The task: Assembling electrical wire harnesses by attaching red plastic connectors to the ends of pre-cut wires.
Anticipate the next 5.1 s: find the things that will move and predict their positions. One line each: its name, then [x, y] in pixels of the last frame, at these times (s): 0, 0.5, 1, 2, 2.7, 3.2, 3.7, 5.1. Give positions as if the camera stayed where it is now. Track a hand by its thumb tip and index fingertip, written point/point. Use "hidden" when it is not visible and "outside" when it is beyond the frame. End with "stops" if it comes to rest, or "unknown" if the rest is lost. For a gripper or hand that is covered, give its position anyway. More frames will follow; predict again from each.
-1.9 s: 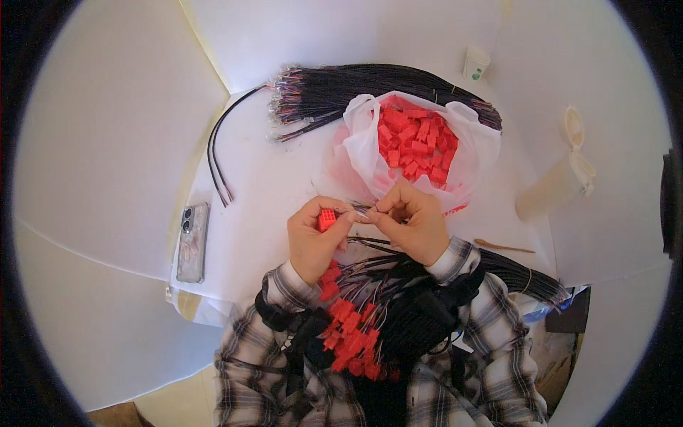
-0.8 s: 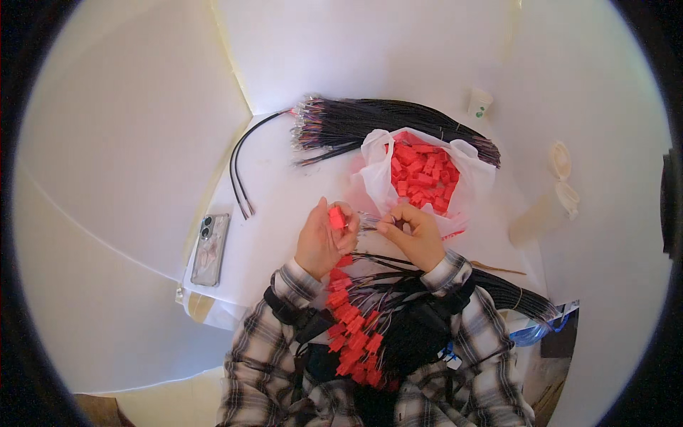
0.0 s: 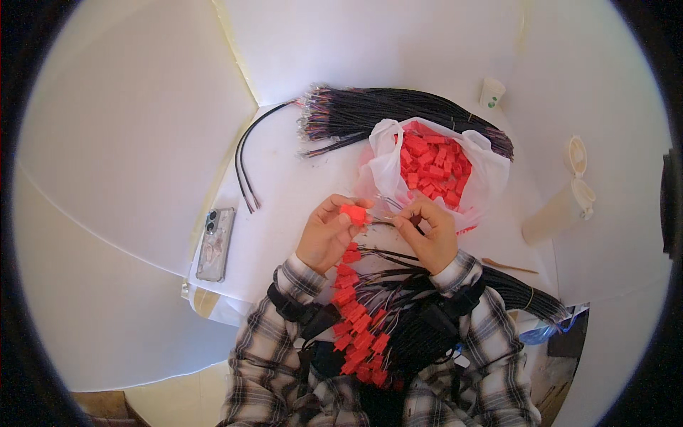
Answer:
red plastic connector: [354, 215] [345, 211] [355, 206] [363, 227] [368, 225] [370, 216] [370, 219] [375, 217]
left hand: [341, 211]/[351, 202] [356, 210]/[357, 201] [345, 198]/[361, 185] [353, 206]/[370, 221] [354, 207]/[367, 218] [367, 221]/[370, 219] stops
right hand: [398, 220]/[405, 219] [406, 213]/[413, 211] [407, 211]/[413, 208] [397, 231]/[404, 226] [392, 234]/[400, 229] [396, 226]/[402, 223] stops

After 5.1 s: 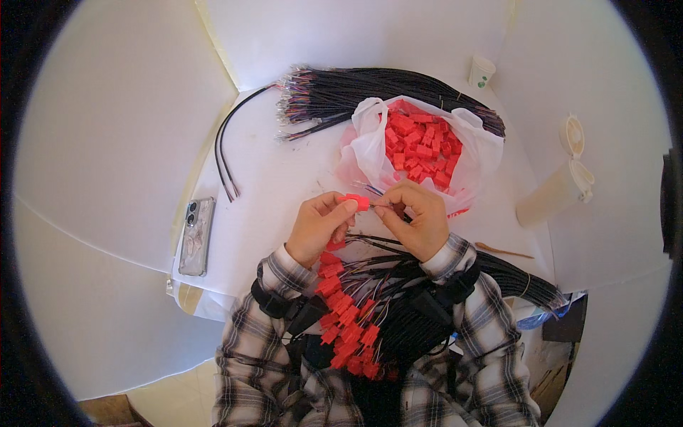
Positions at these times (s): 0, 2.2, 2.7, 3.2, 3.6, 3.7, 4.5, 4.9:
left hand: [352, 202]/[353, 209] [352, 205]/[354, 210] [347, 200]/[355, 205] [348, 200]/[356, 205] [345, 197]/[352, 207] [344, 196]/[351, 207] stops

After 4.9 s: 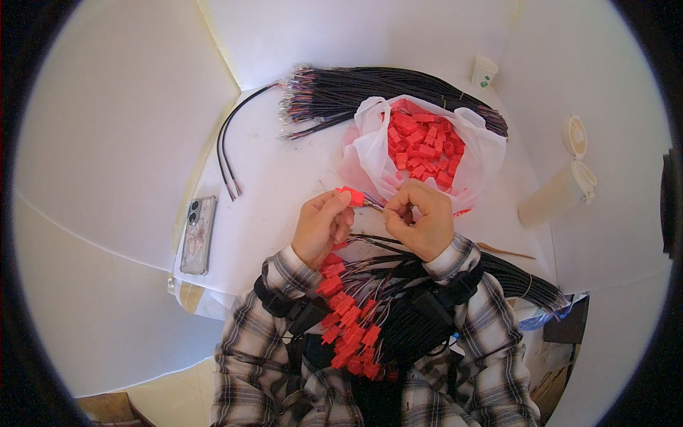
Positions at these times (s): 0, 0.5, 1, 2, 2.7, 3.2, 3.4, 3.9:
red plastic connector: [352, 196] [353, 199] [356, 199] [362, 206] stops
left hand: [345, 192]/[350, 207] [347, 197]/[352, 207] [353, 201]/[355, 208] [356, 203]/[365, 215] [356, 203]/[369, 214] [357, 204]/[366, 215] [358, 205]/[367, 214] [356, 204]/[363, 210]

